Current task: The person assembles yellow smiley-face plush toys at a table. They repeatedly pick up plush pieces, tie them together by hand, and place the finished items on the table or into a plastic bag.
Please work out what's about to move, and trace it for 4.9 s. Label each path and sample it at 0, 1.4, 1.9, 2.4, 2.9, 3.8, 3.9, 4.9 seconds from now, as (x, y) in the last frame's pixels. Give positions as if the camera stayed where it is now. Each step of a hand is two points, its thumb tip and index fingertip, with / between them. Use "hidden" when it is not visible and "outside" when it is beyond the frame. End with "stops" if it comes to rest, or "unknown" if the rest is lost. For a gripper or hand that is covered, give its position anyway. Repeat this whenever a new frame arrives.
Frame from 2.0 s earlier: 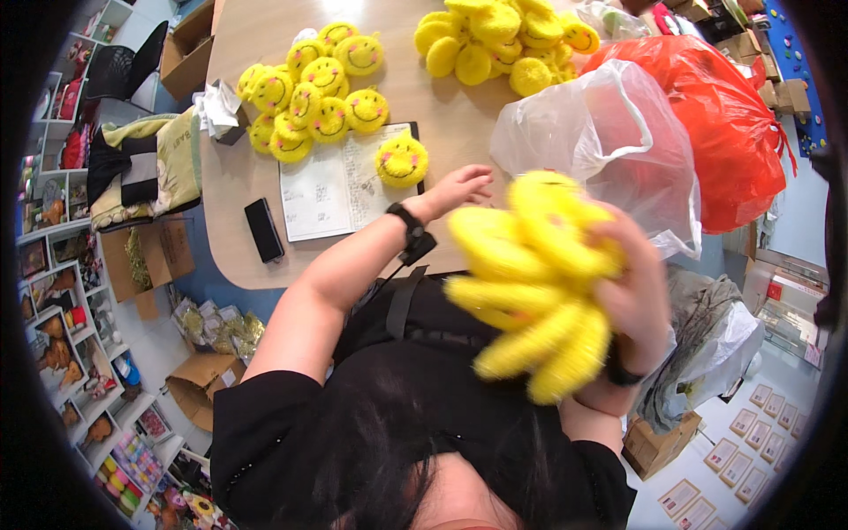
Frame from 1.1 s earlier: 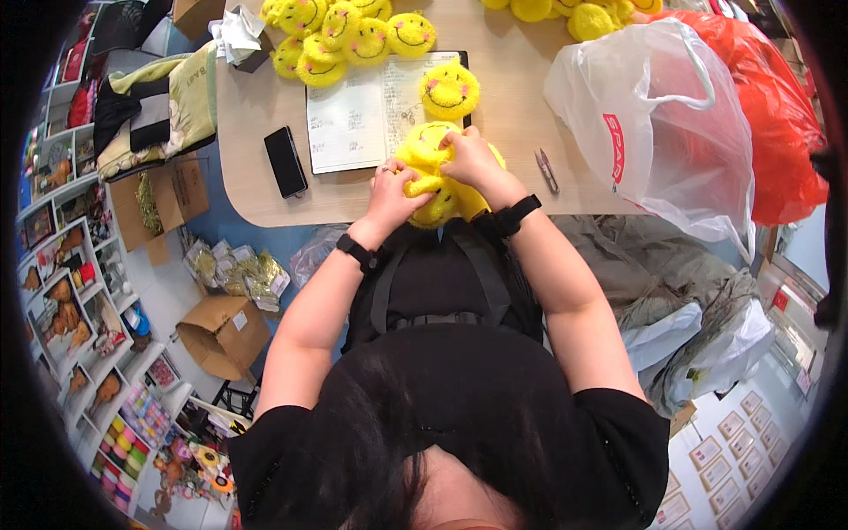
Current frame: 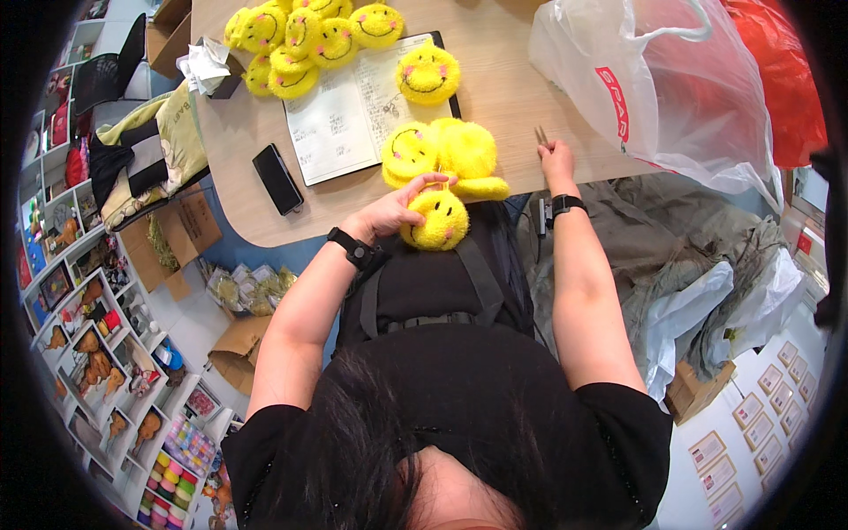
bunch of yellow smiley plush pieces: (443, 162) (451, 151) (449, 160) (452, 152) (460, 147) stops
small metal thread snips: (542, 138) (486, 163) (473, 159) (472, 155) (481, 149) (489, 140) (487, 140) (475, 164)
yellow smiley plush piece: (435, 220) (461, 212) (454, 216) (462, 205) (468, 203) (444, 209) stops
left hand: (426, 226)/(449, 178) (450, 197)/(455, 157) (442, 206)/(456, 177) (448, 191)/(462, 166) (461, 190)/(470, 162) (461, 166)/(467, 160) (461, 166)/(467, 160) (465, 174)/(469, 164)
right hand: (541, 145)/(549, 142) (487, 177)/(484, 183) (468, 173)/(472, 175) (475, 168)/(478, 156) (481, 161)/(486, 151) (482, 154)/(485, 158) (484, 155)/(487, 162) (481, 167)/(485, 187)

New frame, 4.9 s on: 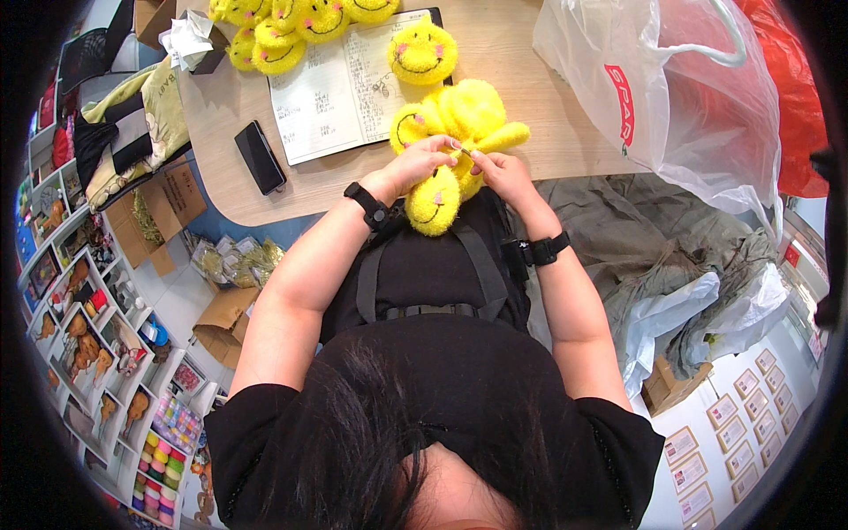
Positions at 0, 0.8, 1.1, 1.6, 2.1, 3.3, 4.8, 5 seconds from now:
bunch of yellow smiley plush pieces: (453, 136) (458, 128) (468, 122) stops
small metal thread snips: (466, 154) (470, 134) (554, 112) stops
yellow smiley plush piece: (433, 201) (444, 181) (428, 159) (389, 141) (301, 91) stops
yellow smiley plush piece: hidden hidden hidden hidden (422, 129) (415, 157) (493, 45) (493, 45)
left hand: (455, 161)/(460, 151) (454, 129)/(463, 127) (418, 156)/(426, 108) (371, 122)/(373, 87) (294, 72)/(287, 47) (402, 175)/(412, 146) (462, 63)/(457, 48) (437, 88)/(434, 83)
right hand: (473, 155)/(475, 174) (477, 135)/(475, 153) (554, 114)/(541, 125) (552, 134)/(564, 122) (525, 138)/(531, 106) (467, 124)/(472, 119) (550, 199)/(556, 192) (531, 151)/(534, 146)

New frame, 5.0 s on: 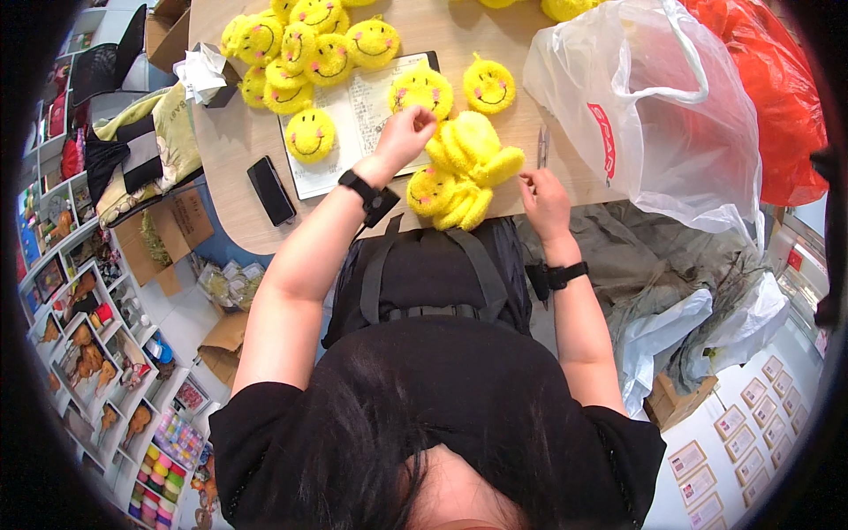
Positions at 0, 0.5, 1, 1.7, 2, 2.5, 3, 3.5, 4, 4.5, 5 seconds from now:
yellow smiley plush piece: (431, 191) (429, 191) (423, 186) (433, 211) (434, 202) (427, 191) (311, 110) stops
yellow smiley plush piece: hidden hidden hidden hidden hidden hidden (452, 191) (464, 200) (447, 189) (448, 206) (492, 109)
left hand: (435, 130)/(432, 124) (423, 187)/(422, 172) (424, 196)/(427, 176) (438, 222)/(446, 197) (435, 220)/(442, 186) (424, 199)/(426, 172) (303, 117)/(301, 102) (393, 164)/(398, 150) (443, 198)/(447, 172) (444, 214)/(453, 190) (427, 163)/(427, 149)
right hand: (522, 186)/(525, 181) (470, 208)/(473, 198) (444, 186)/(446, 189) (436, 150)/(437, 159) (435, 146)/(435, 152) (443, 175)/(440, 175) (500, 203)/(489, 193) (489, 209)/(486, 193) (460, 177)/(460, 162) (462, 150)/(459, 155) (499, 115)/(504, 102)

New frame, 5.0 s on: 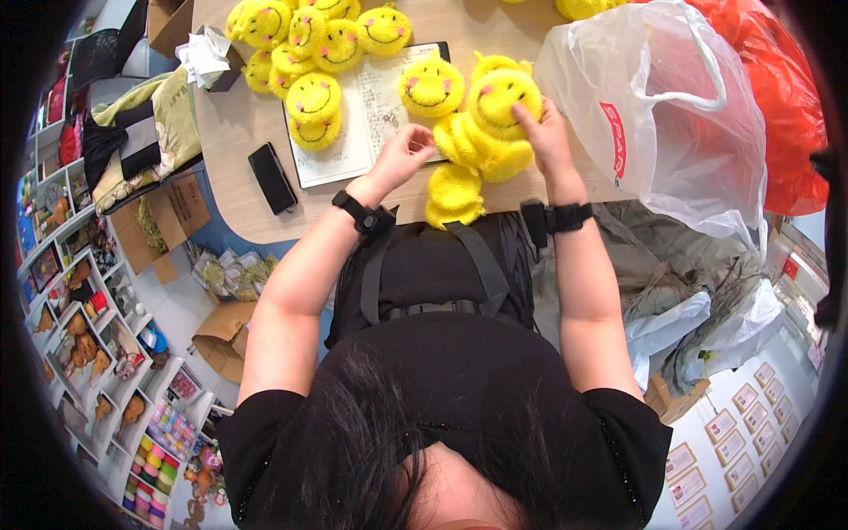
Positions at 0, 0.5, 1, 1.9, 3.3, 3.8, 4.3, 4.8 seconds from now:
bunch of yellow smiley plush pieces: (473, 162) (473, 162) (473, 162) (473, 162) (473, 162) (473, 162) (504, 158) hidden
yellow smiley plush piece: (504, 103) (519, 89) (519, 89) (519, 89) (519, 89) hidden hidden hidden
yellow smiley plush piece: (454, 188) (460, 184) (440, 175) (430, 142) (431, 88) stops
yellow smiley plush piece: hidden (455, 211) (451, 212) (483, 169) (494, 124) (530, 88) stops
yellow smiley plush piece: hidden hidden hidden hidden hidden hidden (463, 170) (422, 171)
left hand: (435, 155)/(436, 141) (446, 191)/(452, 179) (421, 176)/(432, 152) (431, 146)/(432, 123) (486, 132)/(481, 95) (438, 152)/(472, 128) (455, 167)/(454, 142) (406, 164)/(400, 154)
right hand: (511, 110)/(516, 97) (531, 146)/(536, 137) (480, 221)/(469, 203) (501, 147)/(496, 137) (498, 128)/(506, 99) (537, 111)/(559, 98) (515, 175)/(527, 141) (497, 182)/(499, 153)

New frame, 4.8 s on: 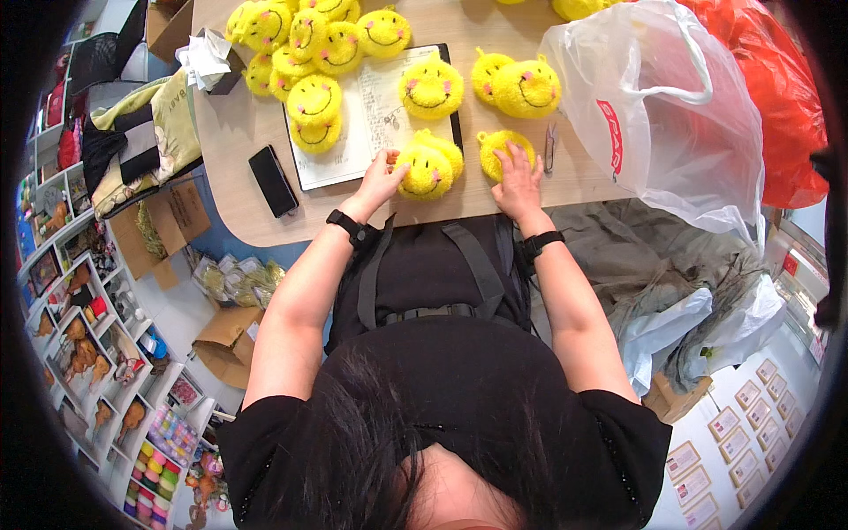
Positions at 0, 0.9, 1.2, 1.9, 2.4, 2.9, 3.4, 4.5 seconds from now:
yellow smiley plush piece: (423, 172) (427, 170) (432, 179) (437, 201) (445, 202) (343, 169) stops
yellow smiley plush piece: (506, 155) (500, 167) (500, 167) (500, 167) (500, 167) (504, 156) (480, 154) (470, 193)
left hand: (406, 165)/(400, 156) (419, 175)/(401, 149) (426, 183)/(430, 171) (434, 219)/(441, 175) (438, 219)/(447, 175) (341, 179)/(328, 163) (422, 176)/(424, 160) (452, 189)/(443, 170)
right hand: (497, 183)/(499, 153) (549, 224)/(553, 226) (539, 220)/(553, 205) (448, 164)/(450, 158) (476, 141)/(473, 137) (508, 183)/(516, 150) (497, 167)/(492, 145) (478, 182)/(479, 166)

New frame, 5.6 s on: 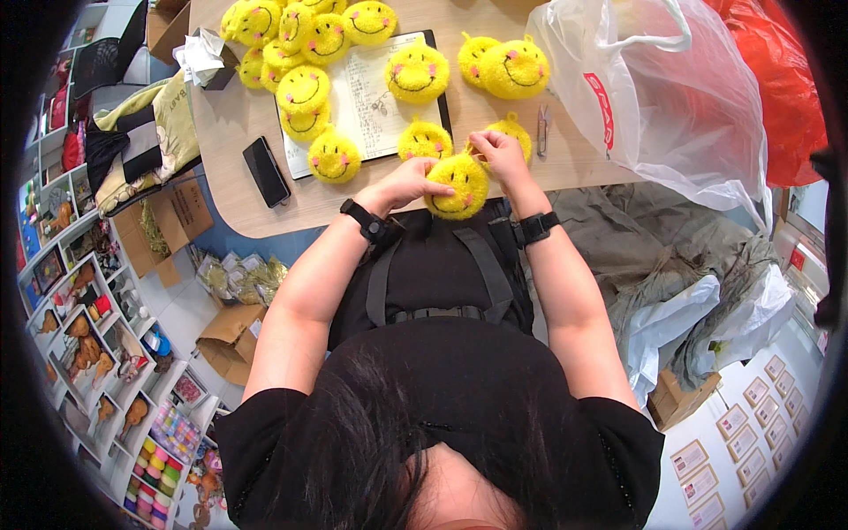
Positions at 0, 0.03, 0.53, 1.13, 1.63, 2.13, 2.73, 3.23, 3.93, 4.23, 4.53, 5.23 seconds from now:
yellow smiley plush piece: (457, 187) (457, 187) (465, 177) (441, 158) (433, 167) (419, 176) (407, 165) (380, 175) (364, 198) (355, 202) (333, 230) (325, 255)
yellow smiley plush piece: (424, 143) (424, 143) (424, 143) (429, 155) (434, 165) (422, 171) (416, 153) (394, 158) (383, 181) (379, 186) (374, 204) (364, 227)
left hand: (452, 192)/(457, 177) (453, 193)/(458, 178) (460, 180)/(461, 170) (433, 164)/(434, 154) (433, 170)/(439, 156) (415, 162)/(422, 152) (397, 129)/(409, 133) (385, 159)/(393, 143) (383, 206)/(391, 181) (375, 179)/(371, 173) (364, 204)/(358, 199) (334, 211)/(338, 216)
right hand: (469, 134)/(467, 141) (471, 136)/(468, 144) (470, 169)/(472, 159) (461, 139)/(468, 135) (449, 141)/(446, 148) (446, 165)/(438, 169) (439, 129)/(425, 135) (418, 139)/(409, 141) (391, 160)/(388, 160) (379, 181)/(384, 171) (385, 192)/(389, 188) (377, 191)/(385, 192)

